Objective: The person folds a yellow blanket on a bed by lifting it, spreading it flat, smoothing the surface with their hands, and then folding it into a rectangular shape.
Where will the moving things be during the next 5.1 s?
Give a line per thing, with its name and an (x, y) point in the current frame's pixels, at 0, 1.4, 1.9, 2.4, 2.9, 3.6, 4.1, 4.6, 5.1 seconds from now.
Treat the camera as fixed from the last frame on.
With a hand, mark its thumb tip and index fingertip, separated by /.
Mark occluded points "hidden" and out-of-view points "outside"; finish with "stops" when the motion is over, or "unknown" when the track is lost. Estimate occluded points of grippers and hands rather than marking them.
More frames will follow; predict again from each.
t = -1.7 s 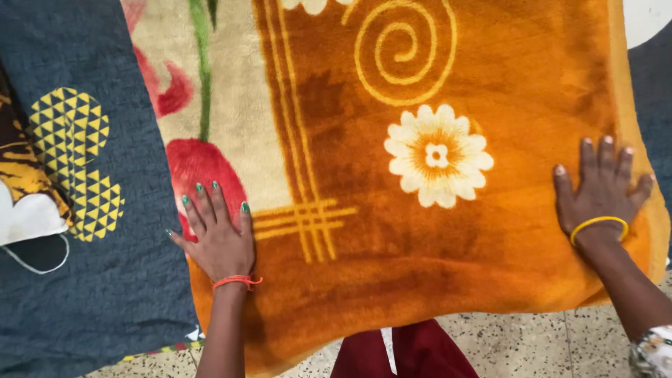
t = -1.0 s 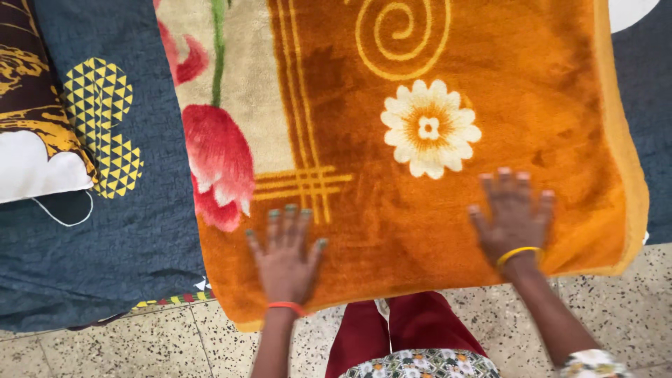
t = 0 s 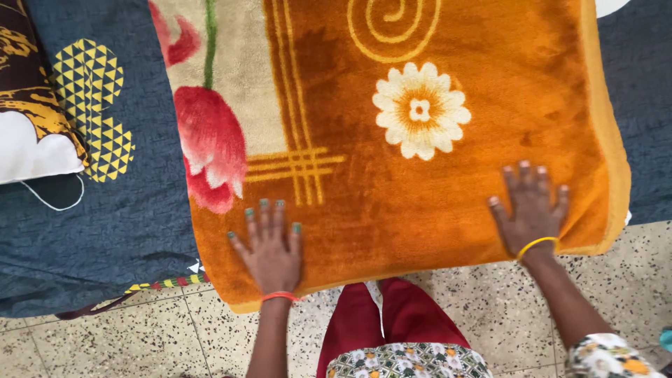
orange-yellow floral blanket: (391, 113) (366, 119) (376, 112) outside stops
left hand: (296, 227)/(279, 200) (467, 203)/(465, 167) (463, 203)/(464, 167) (466, 200)/(467, 165) (466, 201)/(468, 166) (528, 64)/(554, 23) outside outside outside
right hand: (489, 199)/(506, 164) (570, 229)/(614, 224) (611, 231)/(622, 234) (591, 190)/(614, 167) (524, 144)/(527, 103) (551, 62)/(591, 29) (542, 70)/(580, 37) (540, 78)/(578, 47) (585, 33)/(620, 11)

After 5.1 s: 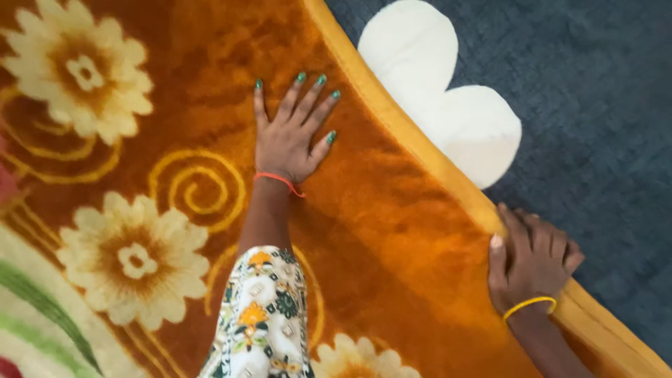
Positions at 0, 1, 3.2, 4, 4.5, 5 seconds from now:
left hand: (333, 133)/(335, 94) (321, 151)/(323, 114) (91, 77)/(56, 30) (144, 200)/(119, 169) (171, 188)/(147, 154) (178, 193)/(156, 160)
right hand: (482, 233)/(497, 199) (345, 134)/(353, 100) (352, 146)/(358, 114) (375, 88)/(388, 54) (409, 49)/(433, 38) (175, 113)/(160, 67)

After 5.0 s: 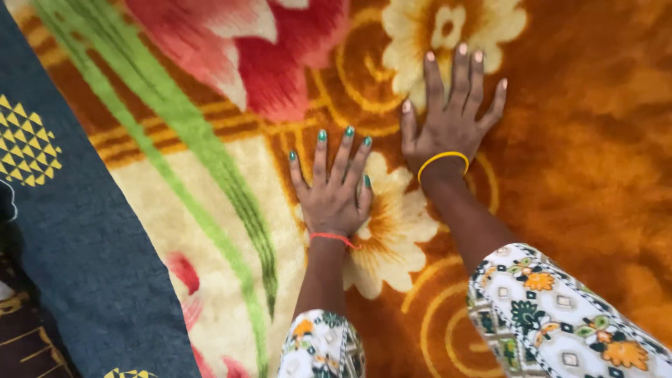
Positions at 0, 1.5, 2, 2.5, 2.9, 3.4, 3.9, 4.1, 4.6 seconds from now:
left hand: (362, 178)/(366, 140) (216, 71)/(162, 47) (189, 153)/(146, 128) (350, 256)/(330, 220) (302, 320)/(268, 294) (296, 361)/(277, 326) (288, 342)/(265, 307) (276, 333)/(252, 296) outside
right hand: (409, 101)/(431, 53) (416, 137)/(431, 102) (422, 144)/(437, 109) (428, 149)/(441, 114) (430, 149)/(440, 110) (447, 111)/(460, 85) (327, 291)/(322, 248) (318, 362)/(311, 304) outside

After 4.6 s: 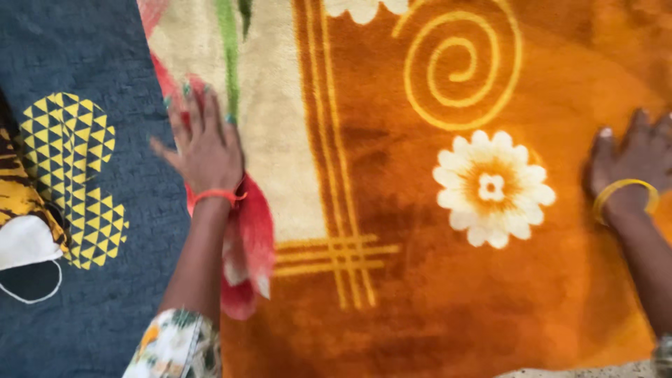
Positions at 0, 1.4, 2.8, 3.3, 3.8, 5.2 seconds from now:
orange-yellow floral blanket: (430, 147) (430, 147) (430, 147) (418, 180) (429, 184) (417, 168)
left hand: (230, 124)/(209, 89) (402, 323)/(393, 289) (302, 349)/(256, 331) (282, 368)/(262, 357) outside/(284, 363) (193, 352)/(211, 327)
right hand: (600, 131)/(639, 112) (478, 304)/(484, 264) (601, 300)/(630, 269) (427, 344)/(435, 299) outside/(412, 370) (546, 355)/(558, 310)

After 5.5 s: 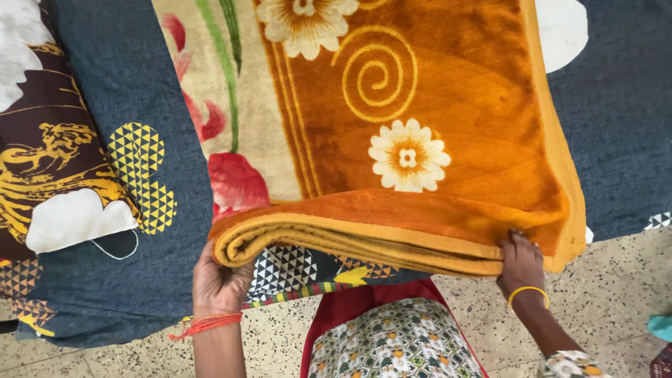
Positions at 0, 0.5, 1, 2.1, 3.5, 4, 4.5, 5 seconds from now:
orange-yellow floral blanket: (380, 134) (378, 119) (380, 91) (375, 100) (368, 86) (368, 86) (366, 79) (363, 74)
left hand: (217, 236)/(231, 225) (196, 249)/(206, 242) (194, 170)/(197, 155) (284, 142)/(280, 130) (374, 145)/(373, 114) (371, 145)/(375, 114) (374, 145)/(377, 112) (369, 143)/(371, 111)
right hand: (505, 265)/(502, 241) (549, 227)/(548, 202) (517, 96)/(515, 66) (479, 121)/(479, 102) (413, 162)/(410, 128) (533, 66)/(566, 26) (605, 33)/(624, 23) (541, 68)/(582, 26)

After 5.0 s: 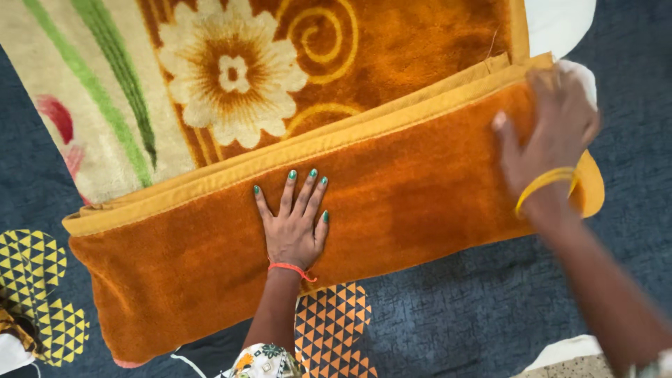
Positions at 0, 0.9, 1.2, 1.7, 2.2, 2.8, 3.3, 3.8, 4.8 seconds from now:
left hand: (324, 214)/(322, 180) (484, 142)/(503, 106) (485, 116)/(506, 69) (457, 176)/(457, 134) (403, 165)/(398, 124) (395, 154)/(402, 121) (330, 197)/(330, 161) (326, 190)/(332, 161) (243, 224)/(238, 192)
right hand: (500, 125)/(538, 80) (512, 134)/(550, 126) (505, 134)/(543, 123) (501, 138)/(538, 126) (514, 132)/(549, 122) (411, 173)/(436, 156) (414, 180)/(439, 158) (341, 199)/(369, 183) (258, 247)/(263, 213)

